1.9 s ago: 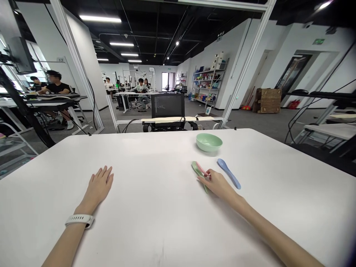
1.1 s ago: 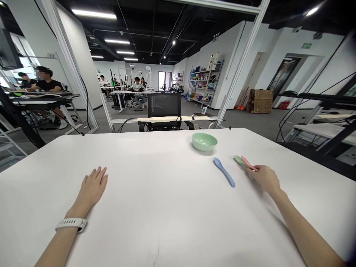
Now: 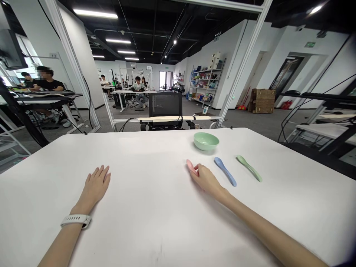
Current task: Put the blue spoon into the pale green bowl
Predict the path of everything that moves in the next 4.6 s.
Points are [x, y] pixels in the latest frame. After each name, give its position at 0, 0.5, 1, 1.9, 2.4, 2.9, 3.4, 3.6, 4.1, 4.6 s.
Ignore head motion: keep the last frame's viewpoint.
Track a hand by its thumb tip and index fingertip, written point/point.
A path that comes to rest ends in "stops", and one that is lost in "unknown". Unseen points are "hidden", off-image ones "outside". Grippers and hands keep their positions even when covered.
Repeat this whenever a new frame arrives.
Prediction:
left hand: [107, 173]/[108, 168] [108, 174]/[108, 167] [108, 174]/[108, 167] [108, 174]/[108, 168] [108, 175]/[109, 168] [99, 165]/[103, 161] [73, 173]/[78, 163] [73, 173]/[78, 163] [74, 171]/[77, 161] [88, 165]/[93, 163]
right hand: [192, 172]/[193, 174] [192, 171]/[193, 171] [192, 170]/[192, 172] [221, 160]/[220, 159] [219, 163]/[222, 161] [222, 160]/[227, 157] [221, 162]/[224, 161] [219, 164]/[223, 164] [218, 165]/[221, 166] [218, 164]/[221, 167]

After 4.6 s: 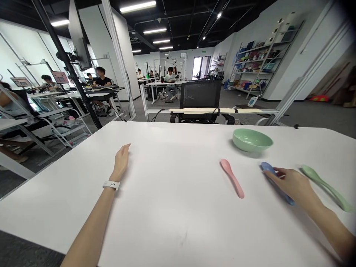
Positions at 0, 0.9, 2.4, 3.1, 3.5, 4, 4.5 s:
blue spoon: [276, 182] [276, 182] [276, 182] [284, 176] [270, 140] [257, 142] [259, 145]
left hand: [128, 146]/[131, 145] [139, 155]/[139, 152] [136, 156]/[135, 151] stops
right hand: [265, 169]/[268, 174] [263, 166]/[267, 172] [282, 168]/[273, 165] [279, 174]/[282, 180] [268, 138]/[270, 145] [259, 138]/[258, 142] [276, 165]/[270, 161]

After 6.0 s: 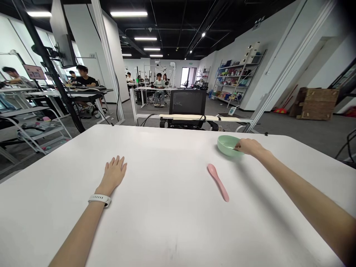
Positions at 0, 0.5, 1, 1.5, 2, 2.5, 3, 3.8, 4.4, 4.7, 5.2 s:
blue spoon: [237, 148] [261, 150] [278, 171] [294, 174] [273, 176] [259, 178] [271, 175] [289, 184] stops
pale green spoon: [294, 183] [294, 183] [290, 182] [288, 180] [266, 176] [252, 178] [256, 183] stops
right hand: [236, 148]/[236, 150] [258, 153]/[259, 160] [276, 176]/[273, 174] [292, 177]/[291, 175] [268, 179]/[275, 186] [255, 181]/[260, 187] [268, 174]/[272, 180] [283, 181]/[288, 186] [284, 181]/[287, 185] [284, 181]/[287, 185] [274, 176]/[274, 171]

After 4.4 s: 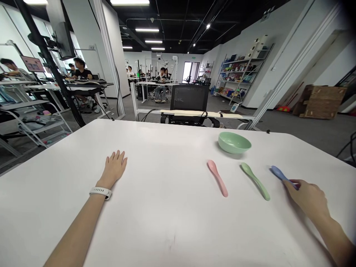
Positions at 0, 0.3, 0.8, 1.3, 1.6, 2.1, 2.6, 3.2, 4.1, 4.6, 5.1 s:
blue spoon: [289, 182] [289, 182] [290, 183] [290, 183] [290, 183] [290, 183] [290, 183] [284, 165] [239, 145] [243, 147] [243, 147]
right hand: [284, 178]/[286, 182] [284, 178]/[287, 182] [275, 173]/[275, 168] [260, 174]/[253, 170] [259, 174]/[254, 169] [259, 174]/[253, 170] [279, 175]/[281, 170] [281, 165]/[279, 167] [244, 142]/[241, 144] [267, 168]/[258, 165] [263, 175]/[253, 173]

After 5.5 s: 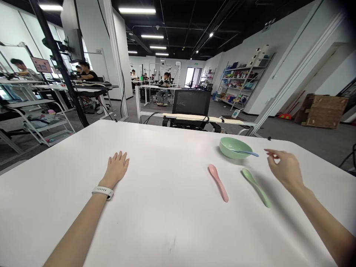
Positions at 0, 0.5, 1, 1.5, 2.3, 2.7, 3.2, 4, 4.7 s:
blue spoon: [244, 153] [239, 151] [240, 151] [279, 164] [295, 187] stops
pale green spoon: [256, 186] [256, 186] [256, 186] [256, 186] [256, 186] [256, 186] [252, 180] [258, 178] [251, 174]
pink spoon: [219, 182] [219, 182] [219, 182] [219, 182] [219, 182] [219, 182] [219, 182] [248, 178] [251, 180]
right hand: [268, 155]/[259, 151] [239, 148]/[239, 151] [240, 150]/[240, 151] [281, 164]/[278, 168] [291, 180]/[291, 191] [294, 180]/[294, 187] [250, 178]/[250, 172] [244, 172]/[255, 185] [246, 174]/[244, 170]

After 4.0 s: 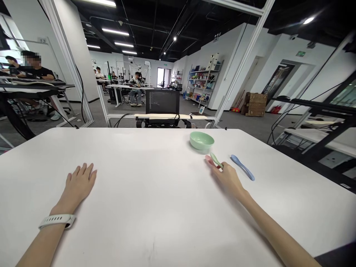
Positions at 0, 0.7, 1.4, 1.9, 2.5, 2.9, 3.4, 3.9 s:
pale green spoon: [219, 164] [214, 162] [186, 172] stops
right hand: [209, 162]/[217, 170] [210, 163]/[209, 159] [186, 173]/[186, 168] [189, 174]/[186, 174] [188, 173]/[185, 175] [187, 173]/[185, 173] [211, 161]/[212, 166] unknown

